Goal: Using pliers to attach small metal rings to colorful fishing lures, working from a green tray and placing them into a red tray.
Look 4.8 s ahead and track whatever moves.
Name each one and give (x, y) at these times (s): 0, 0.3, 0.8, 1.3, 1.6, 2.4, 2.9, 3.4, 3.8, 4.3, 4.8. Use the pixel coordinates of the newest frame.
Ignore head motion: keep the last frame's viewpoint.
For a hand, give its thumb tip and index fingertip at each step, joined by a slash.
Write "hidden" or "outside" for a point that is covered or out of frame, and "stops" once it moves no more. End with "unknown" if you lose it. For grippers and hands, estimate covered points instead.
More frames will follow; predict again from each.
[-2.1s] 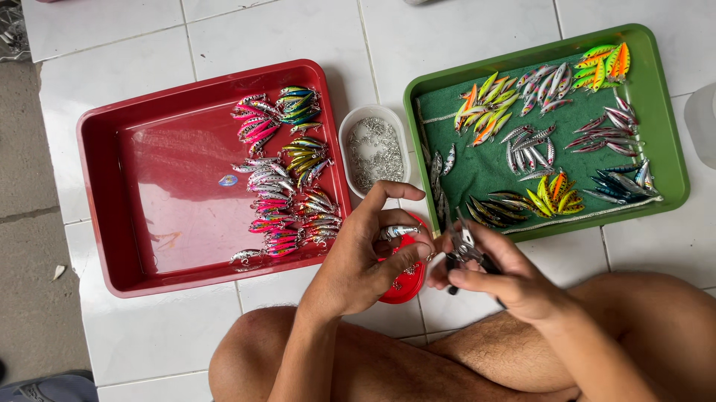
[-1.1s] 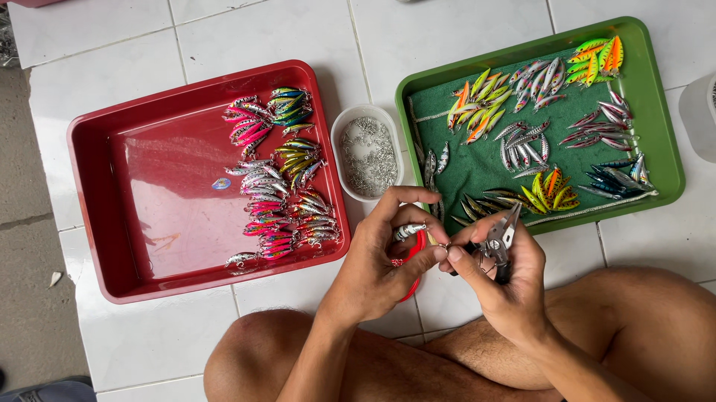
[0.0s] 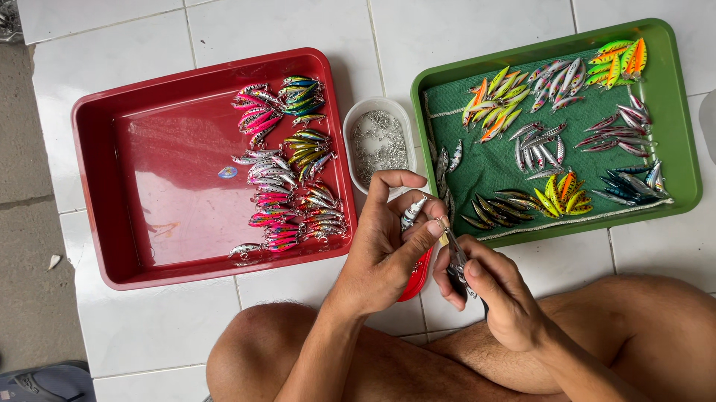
black-handled metal pliers: (458, 266) (461, 258) (458, 257) (459, 257) (458, 254) (479, 237) (456, 250) (452, 246) (452, 246) (453, 247) (470, 256)
silver striped fishing lure: (413, 211) (417, 211) (421, 214) (421, 214) (420, 214) (424, 203) (426, 197) (431, 203) stops
left hand: (439, 224)/(423, 190) (441, 222)/(424, 192) (444, 227)/(423, 196) (444, 225)/(421, 198) (441, 222)/(419, 199) (378, 250)/(378, 216) (426, 216)/(434, 209) (434, 225)/(437, 221) (433, 222)/(435, 206) stops
right hand: (468, 265)/(444, 279) (470, 261)/(446, 273) (470, 260)/(445, 271) (468, 258)/(444, 268) (466, 257)/(444, 267) (481, 214)/(462, 229) (459, 235)/(437, 248) (455, 242)/(435, 256) (455, 241)/(434, 256) (455, 240)/(436, 258) (469, 233)/(449, 267)

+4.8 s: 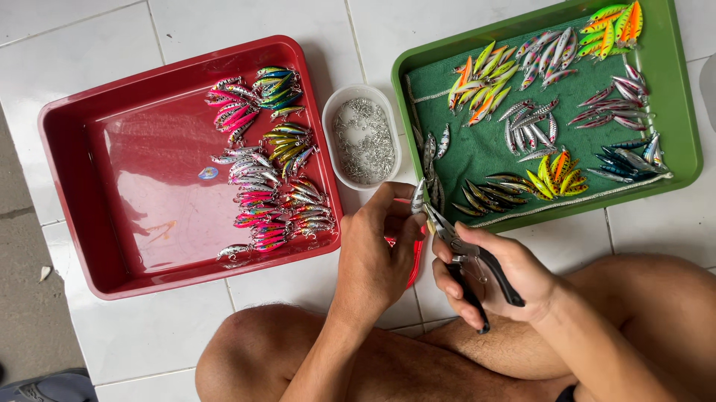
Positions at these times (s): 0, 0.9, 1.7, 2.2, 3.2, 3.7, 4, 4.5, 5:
black-handled metal pliers: (460, 249) (431, 234) (434, 233) (436, 235) (430, 248) (450, 255) (454, 246) (457, 242) (458, 242)
silver striped fishing lure: (418, 197) (412, 210) (411, 211) (413, 213) (399, 211) (192, 245) (219, 241) stops
left hand: (418, 218)/(419, 201) (408, 229)/(416, 219) (408, 235)/(415, 221) (410, 233)/(417, 224) (392, 228)/(397, 223) (198, 241)/(200, 242) (208, 237)/(219, 237) (219, 238)/(225, 236) (215, 238)/(229, 230)
right hand: (458, 225)/(439, 261) (440, 243)/(441, 251) (441, 247)/(444, 258) (442, 247)/(444, 266) (433, 242)/(418, 263) (442, 231)/(422, 244) (445, 223)/(427, 238) (449, 218)/(431, 232) (448, 217)/(432, 232)

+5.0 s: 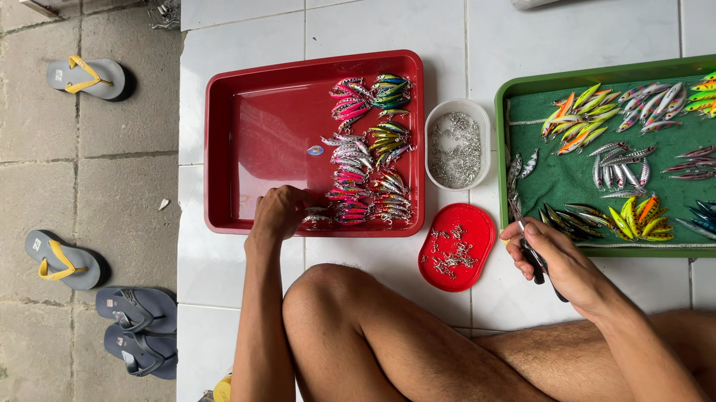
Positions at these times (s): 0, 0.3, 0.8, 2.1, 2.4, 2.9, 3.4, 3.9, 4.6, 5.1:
black-handled metal pliers: (530, 255) (530, 252) (536, 252) (547, 159) (544, 201) (505, 255) (501, 259) (508, 253) (531, 263) (553, 270)
silver striped fishing lure: (529, 164) (529, 164) (529, 164) hidden hidden (488, 160) (490, 160) (486, 181) (481, 222) (490, 229)
left hand: (306, 207)/(318, 204) (313, 212)/(320, 205) (309, 211)/(323, 209) (508, 212)/(507, 188) (503, 215)/(507, 209) (481, 162)/(486, 166) (469, 174)/(481, 161) (475, 184)/(479, 185) (467, 231)/(468, 240) (506, 235)/(501, 241)
right hand: (526, 228)/(505, 241) (524, 228)/(504, 240) (529, 225)/(509, 238) (524, 167)/(534, 164) (514, 203)/(527, 204) (503, 279)/(505, 241) (529, 281)/(503, 252) (536, 270)/(512, 247) (542, 290)/(513, 256) (562, 303)/(538, 264)

